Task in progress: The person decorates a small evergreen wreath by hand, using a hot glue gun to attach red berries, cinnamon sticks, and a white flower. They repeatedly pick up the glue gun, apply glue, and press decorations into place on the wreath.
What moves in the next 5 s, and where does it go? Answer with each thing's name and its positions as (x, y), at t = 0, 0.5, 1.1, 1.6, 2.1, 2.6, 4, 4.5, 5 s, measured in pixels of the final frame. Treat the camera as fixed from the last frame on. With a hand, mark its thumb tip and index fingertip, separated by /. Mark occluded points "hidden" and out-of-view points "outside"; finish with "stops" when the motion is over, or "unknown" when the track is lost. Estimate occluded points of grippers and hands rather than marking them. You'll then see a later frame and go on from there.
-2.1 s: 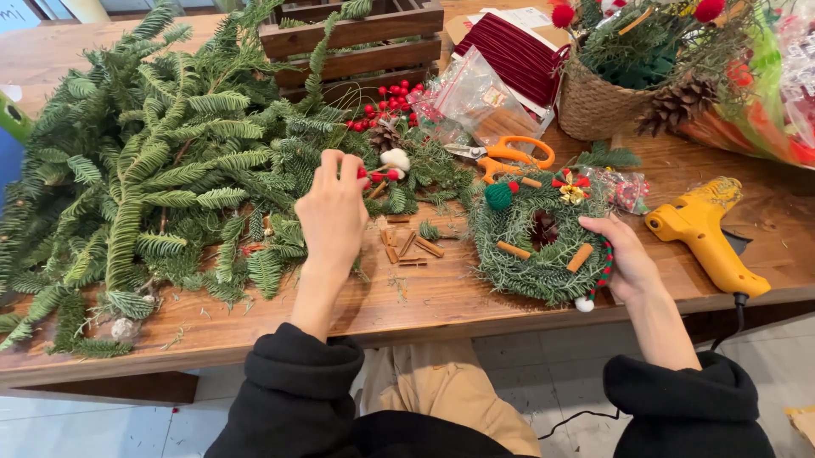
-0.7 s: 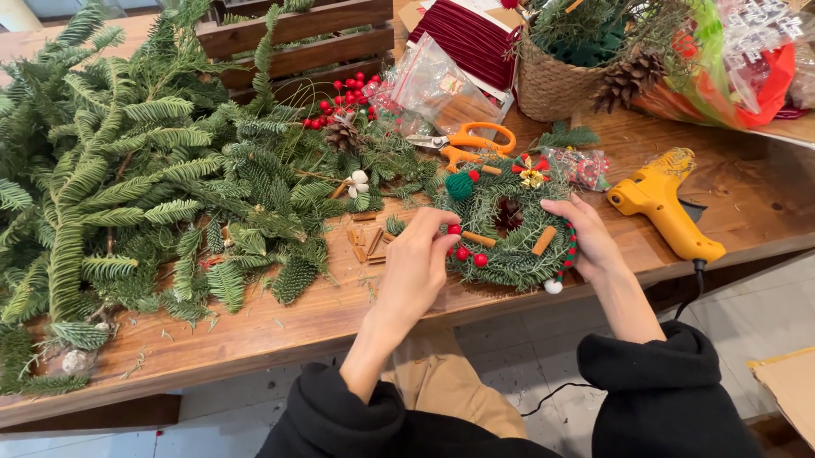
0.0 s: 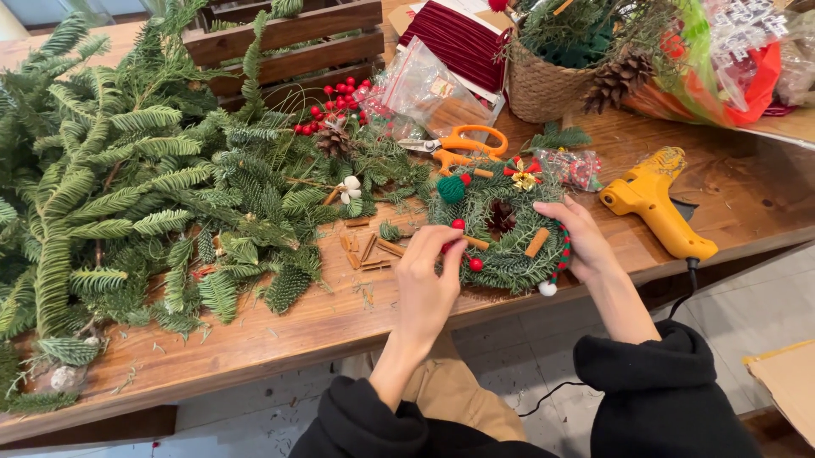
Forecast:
small red berry sprig: (463, 247) (461, 250) (450, 250) (454, 251) (454, 252) (453, 252) (472, 264) (480, 268) (477, 269)
yellow hot glue gun: (649, 197) (649, 197) (649, 197) (649, 197) (649, 197) (649, 197) (662, 308) (621, 303) (622, 308)
left hand: (466, 240)/(464, 238) (464, 254)/(461, 238) (449, 250)/(443, 241) (449, 253)/(445, 236) (450, 255)/(446, 234) (451, 254)/(444, 236) (464, 266)/(444, 252) (473, 271)/(452, 256) (471, 270)/(450, 256)
right hand: (546, 209)/(544, 195) (537, 206)/(537, 191) (507, 211)/(504, 193) (472, 244)/(455, 246) (474, 244)/(461, 249) (476, 245)/(457, 248) (649, 395)/(607, 338) (622, 390)/(572, 323) (629, 399)/(577, 339)

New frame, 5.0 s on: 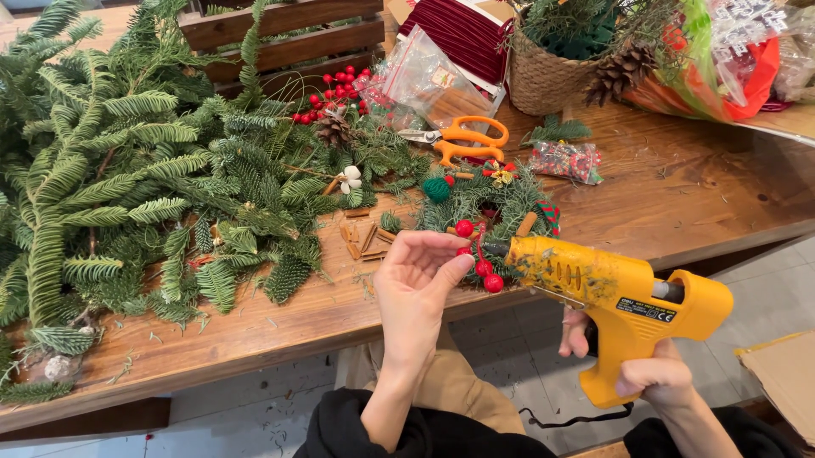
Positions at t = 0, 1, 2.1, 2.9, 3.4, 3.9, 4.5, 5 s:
small red berry sprig: (478, 256) (440, 244) stops
yellow hot glue gun: (620, 295) (643, 178) (636, 184) stops
left hand: (471, 257)/(450, 242) (433, 244)/(420, 235) (446, 252)/(441, 228) (445, 251)/(437, 230) (446, 252)/(436, 232) (442, 236)/(453, 223) (440, 237)/(451, 224) (436, 238)/(439, 221)
right hand: (625, 385)/(574, 327) (634, 205)/(659, 174) (465, 247)/(455, 248) (460, 254)/(459, 244) stops

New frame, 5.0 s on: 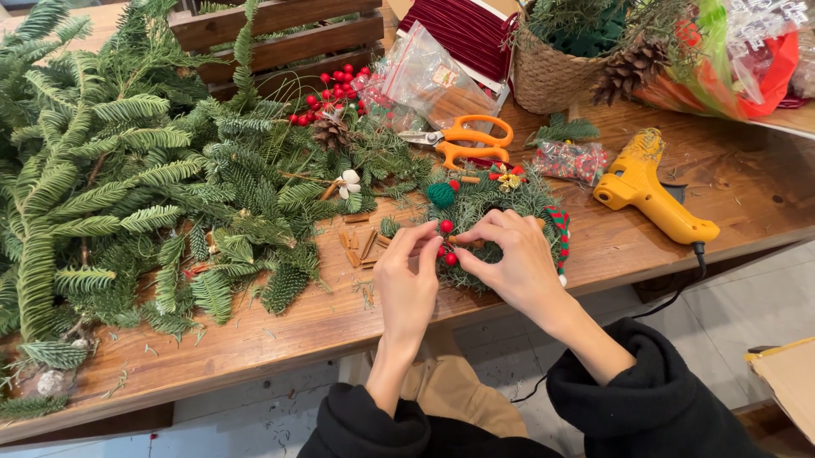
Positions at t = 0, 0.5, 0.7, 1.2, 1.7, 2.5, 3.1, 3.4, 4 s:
left hand: (436, 239)/(439, 222) (441, 253)/(439, 239) (439, 253)/(442, 240) (439, 254)/(439, 221) (438, 255)/(438, 223) (435, 253)/(445, 218) stops
right hand: (455, 253)/(459, 244) (459, 247)/(460, 245) (471, 234)/(457, 244) (467, 255)/(461, 243) (467, 254)/(460, 242) (467, 255)/(461, 243) (467, 254)/(461, 242) (467, 255)/(462, 243) (471, 248)/(462, 242)

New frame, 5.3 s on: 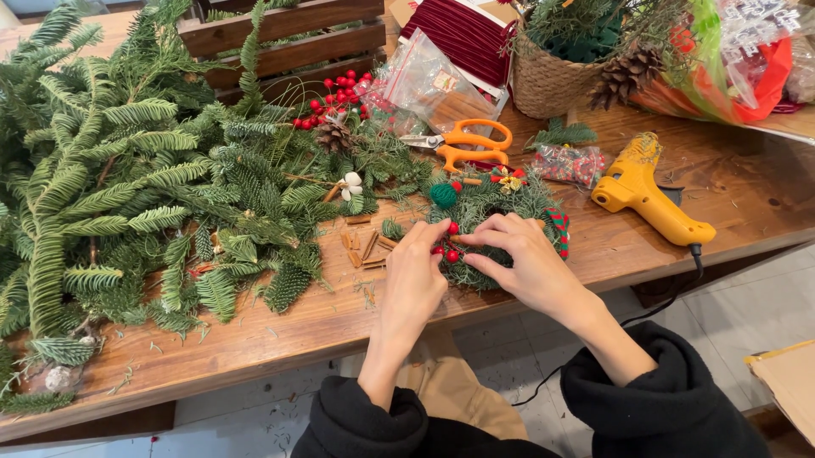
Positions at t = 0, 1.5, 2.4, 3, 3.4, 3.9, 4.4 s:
left hand: (437, 256)/(449, 224) (437, 258)/(451, 225) (433, 259)/(440, 210) (434, 255)/(448, 220) stops
right hand: (465, 260)/(463, 247) (465, 259)/(462, 247) (605, 203)/(605, 187) (552, 243)/(545, 225) (479, 265)/(471, 261) (468, 267)/(469, 264) (468, 266)/(470, 264)

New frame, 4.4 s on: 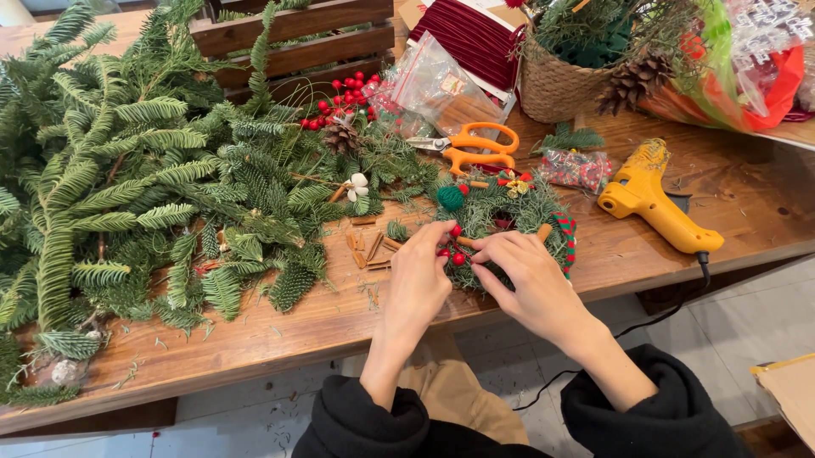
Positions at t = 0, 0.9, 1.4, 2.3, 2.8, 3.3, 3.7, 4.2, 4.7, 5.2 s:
yellow hot glue gun: (648, 193) (648, 193) (648, 193) (648, 193) (650, 193) (647, 192) (748, 173) (667, 319) (598, 332) (581, 324)
left hand: (443, 258)/(457, 224) (444, 260)/(459, 225) (444, 261)/(458, 224) (437, 240)/(445, 228) (449, 254)/(458, 237) (451, 246)/(455, 225) (450, 245)/(454, 222) (482, 262)/(474, 256) stops
right hand: (476, 267)/(478, 266) (472, 262)/(466, 248) (471, 261)/(468, 252) (658, 215)/(678, 184) (652, 234)/(669, 199) (643, 229)/(665, 184) (704, 214)/(723, 199) (621, 361)/(602, 325) (570, 371)/(548, 347) (558, 365)/(539, 346)

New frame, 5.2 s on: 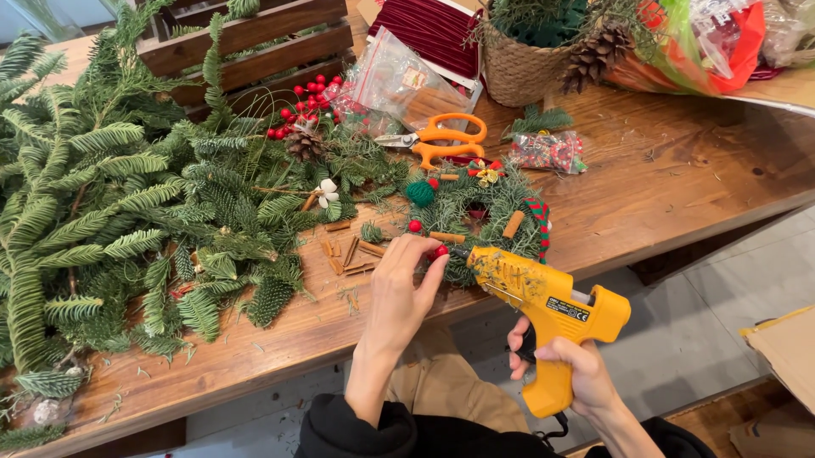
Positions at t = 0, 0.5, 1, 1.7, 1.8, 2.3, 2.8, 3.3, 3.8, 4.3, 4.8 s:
yellow hot glue gun: (550, 309) (549, 307) (551, 307) (711, 202) (696, 164) (631, 160) (620, 174) stops
left hand: (445, 257)/(442, 249) (446, 257)/(442, 252) (446, 257)/(444, 252) (432, 257)/(446, 258) (432, 255)/(445, 256) (441, 251)/(444, 263) (451, 251)/(451, 260) (444, 245)/(452, 250) (422, 228)/(431, 221) (425, 228)/(437, 219) (426, 231)/(439, 218)
right hand: (538, 351)/(519, 333) (538, 349)/(520, 333) (540, 350)/(523, 333) (669, 235)/(671, 221) (674, 195)/(678, 196) (605, 187)/(651, 163) (465, 251)/(461, 236) (454, 255)/(451, 246) stops

